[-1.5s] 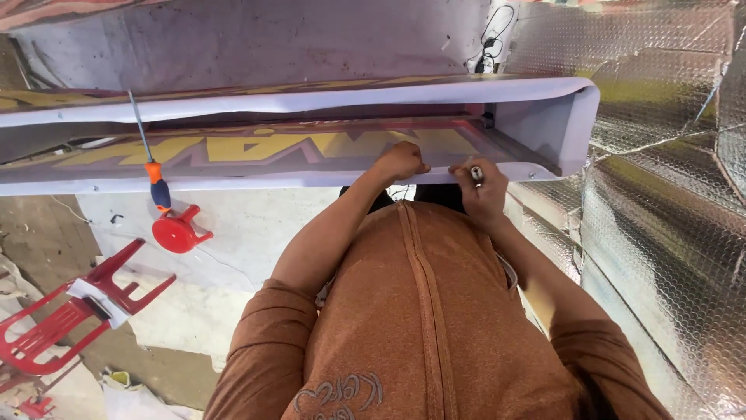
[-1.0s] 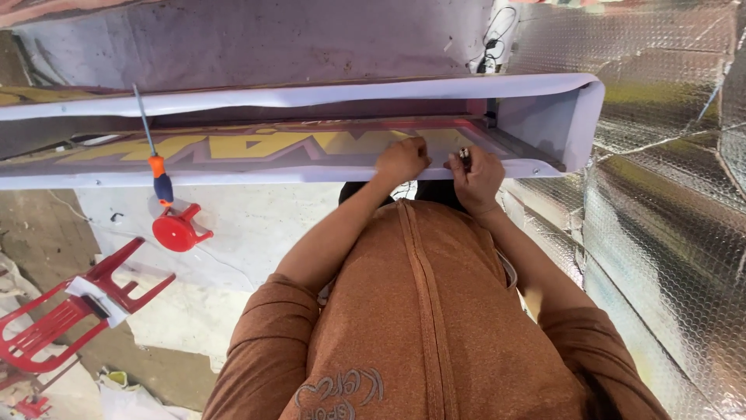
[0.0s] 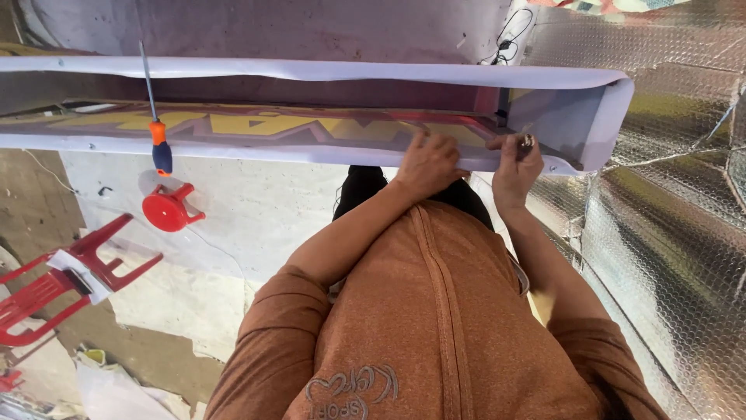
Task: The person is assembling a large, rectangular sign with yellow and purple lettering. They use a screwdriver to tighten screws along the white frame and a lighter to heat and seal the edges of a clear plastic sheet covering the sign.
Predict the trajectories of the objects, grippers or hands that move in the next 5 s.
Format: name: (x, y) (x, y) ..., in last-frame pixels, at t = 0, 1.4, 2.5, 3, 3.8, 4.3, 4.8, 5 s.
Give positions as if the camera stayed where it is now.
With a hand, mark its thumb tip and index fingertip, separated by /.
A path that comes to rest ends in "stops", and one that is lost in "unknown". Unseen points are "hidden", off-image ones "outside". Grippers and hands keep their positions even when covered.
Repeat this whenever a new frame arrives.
purple lighter: (525, 146) (522, 177) (459, 144) (478, 151) (478, 160) stops
translucent glue stick: hidden (520, 161) (436, 138) (444, 140) (452, 156) (449, 161) stops
left hand: (464, 175)/(454, 155) (446, 165)/(457, 134) (420, 138)/(426, 140) (431, 145)/(431, 133) (439, 157)/(446, 153) (438, 161)/(441, 162) stops
right hand: (512, 134)/(497, 146) (500, 168)/(499, 166) (445, 153)/(459, 138) (490, 131)/(462, 142) (485, 142)/(459, 132) (481, 143)/(455, 136) stops

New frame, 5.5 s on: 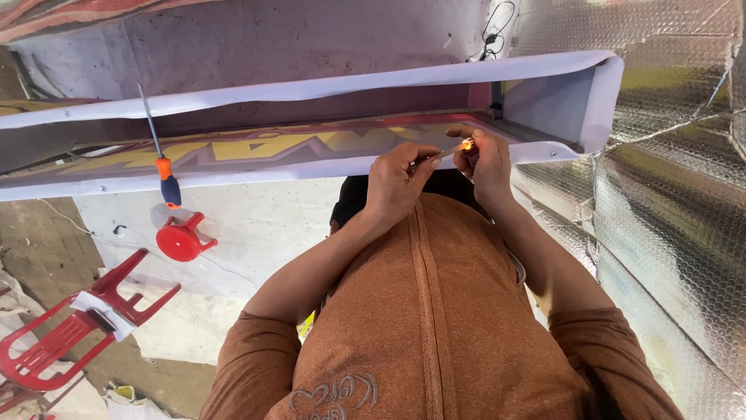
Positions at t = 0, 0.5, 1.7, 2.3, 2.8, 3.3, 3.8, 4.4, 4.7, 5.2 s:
purple lighter: (471, 150) (469, 148) (476, 149) (496, 151) (542, 117) (502, 124) (492, 145) (492, 151) (485, 156) (494, 139)
translucent glue stick: (444, 154) (443, 151) (452, 153) (469, 142) (508, 119) (478, 131) (470, 150) (475, 155) (485, 146) (502, 131)
left hand: (435, 156)/(437, 150) (432, 151)/(438, 154) (438, 153)/(447, 164) (454, 153)/(452, 144) (443, 166)/(444, 149) (446, 149)/(456, 145) (446, 144)/(455, 145) (450, 146)/(454, 147) (449, 143)/(453, 145) (447, 152)/(455, 149)
right hand: (474, 133)/(449, 130) (472, 130)/(446, 129) (485, 130)/(458, 128) (462, 153)/(460, 149) (518, 127)/(518, 114) (495, 129)/(484, 123) (495, 149)/(480, 141) (493, 150)/(485, 149) (494, 158)/(485, 153) (496, 148)/(507, 142)

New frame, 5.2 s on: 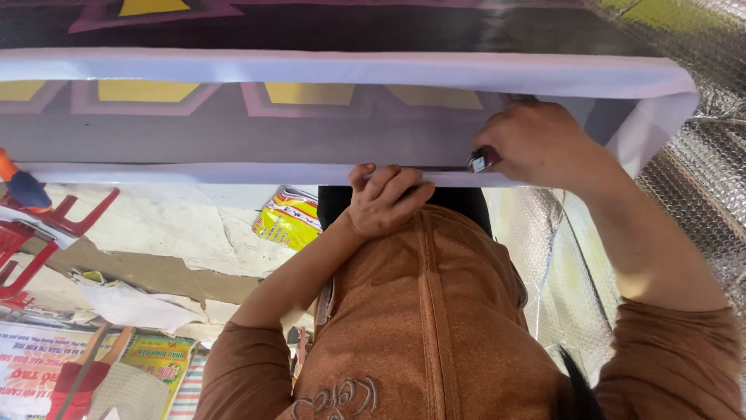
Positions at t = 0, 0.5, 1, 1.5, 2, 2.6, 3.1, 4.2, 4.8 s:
purple lighter: (481, 159) (576, 127) (638, 163) (659, 191) (660, 195) (671, 213) (606, 233) (275, 238) (233, 239)
translucent glue stick: (494, 151) (521, 135) (569, 162) (588, 181) (596, 185) (610, 194) (560, 209) (203, 224) (200, 247)
left hand: (419, 196)/(430, 188) (425, 187)/(439, 182) (439, 185)/(444, 169) (439, 176)/(439, 158) (433, 174)/(444, 173) (442, 174)/(454, 168) (398, 188)/(400, 169) (196, 237)/(210, 232) (190, 256)/(205, 250)
right hand: (481, 171)/(497, 166) (536, 140)/(536, 144) (580, 157)/(578, 163) (602, 179)/(598, 183) (607, 183)/(606, 188) (623, 199)/(619, 198) (575, 211)/(579, 221) (298, 221)/(259, 225) (239, 213)/(222, 246)

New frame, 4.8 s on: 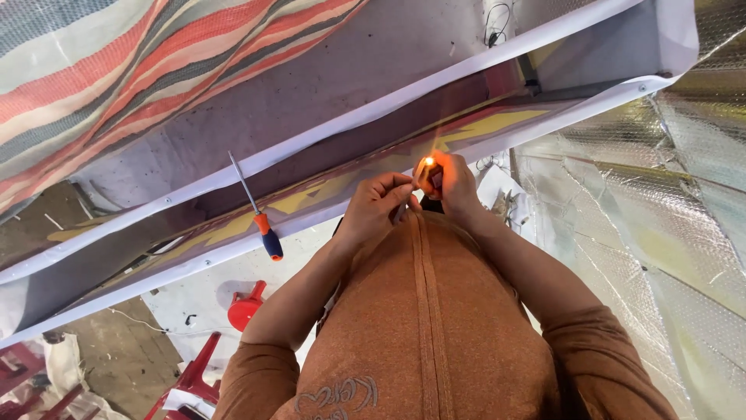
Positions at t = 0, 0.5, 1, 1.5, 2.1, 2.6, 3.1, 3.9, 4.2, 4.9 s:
purple lighter: (435, 174) (428, 178) (418, 186) (419, 191) (416, 192) (414, 191) (416, 190) (445, 177) (471, 155) (520, 88)
translucent glue stick: (417, 178) (409, 187) (399, 196) (400, 200) (397, 200) (396, 199) (399, 196) (399, 181) (433, 148) (483, 108)
left hand: (412, 186)/(419, 185) (405, 190)/(412, 190) (396, 198)/(404, 197) (396, 201)/(404, 200) (393, 201)/(401, 202) (394, 201)/(398, 201) (392, 197)/(398, 200) (398, 180)/(402, 178) (433, 151)/(434, 150) (444, 171)/(442, 159)
right hand: (437, 147)/(427, 185) (429, 157)/(406, 176) (420, 167)/(400, 182) (419, 172)/(400, 188) (417, 171)/(399, 186) (415, 170)/(396, 186) (413, 170)/(400, 193) (416, 177)/(422, 185) (438, 156)/(440, 151) (493, 105)/(491, 97)

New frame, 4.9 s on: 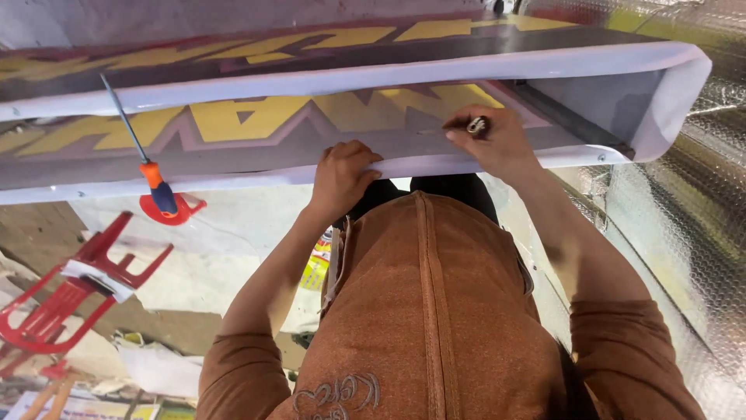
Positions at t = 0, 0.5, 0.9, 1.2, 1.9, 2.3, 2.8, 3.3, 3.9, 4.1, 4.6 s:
purple lighter: (478, 126) (420, 127) (411, 130) (406, 135) (404, 135) (410, 136) (473, 100) (459, 141) (393, 154) (455, 157) (537, 186)
translucent glue stick: (434, 131) (394, 143) (389, 152) (392, 153) hidden hidden hidden hidden hidden hidden (515, 155)
left hand: (377, 173)/(379, 160) (362, 175)/(360, 159) (365, 168)/(362, 166) (361, 157)/(361, 165) (367, 158)/(361, 158) (367, 161)/(363, 159) (369, 159)/(362, 157) (376, 156)/(368, 155) (372, 154)/(366, 152) (369, 152)/(365, 147) (384, 167)/(383, 166)
right hand: (444, 133)/(447, 121) (405, 144)/(407, 131) (398, 148)/(397, 140) (398, 151)/(398, 145) (405, 153)/(425, 145) (413, 158)/(431, 147) (452, 119)/(469, 126) (431, 140)/(437, 135) (365, 149)/(380, 148) (427, 138)/(427, 149) (520, 164)/(512, 166)

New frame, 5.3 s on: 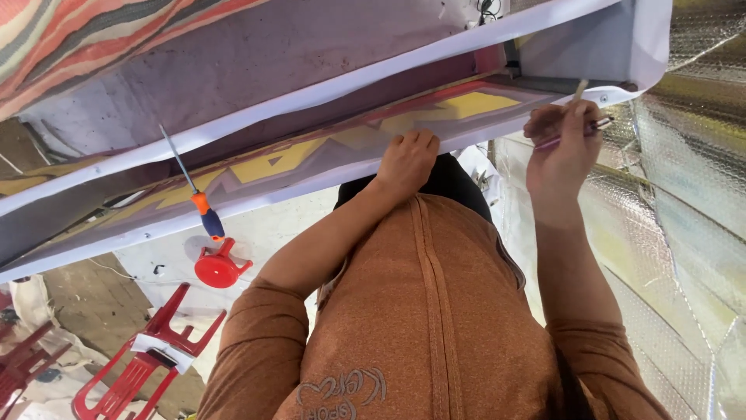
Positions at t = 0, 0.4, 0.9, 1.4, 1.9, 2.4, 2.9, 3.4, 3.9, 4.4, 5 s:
purple lighter: (571, 134) (582, 123) (552, 112) (529, 132) (520, 147) (502, 163) (553, 201) (599, 184) (524, 168) (502, 147) (506, 152)
translucent glue stick: (578, 96) (596, 80) (562, 67) (533, 92) (525, 109) (489, 137) (539, 177) (587, 160) (537, 128) (494, 116) (484, 140)
left hand: (430, 150)/(430, 143) (438, 162)/(432, 147) (354, 173)/(356, 170) (377, 179)/(378, 168) (301, 200)/(296, 188) (352, 186)/(344, 167) (461, 61)/(487, 4) (451, 36)/outside (483, 67)/(506, 24) (502, 128)/(511, 117) (476, 157)/(479, 145)
right hand: (584, 105)/(570, 112) (594, 90)/(577, 99) (565, 80)/(543, 86) (537, 103)/(518, 109) (527, 118)/(510, 125) (501, 139)/(491, 148) (543, 180)/(536, 176) (596, 163)/(579, 170) (540, 136)/(534, 145) (500, 127)/(487, 130) (533, 121)/(488, 142)

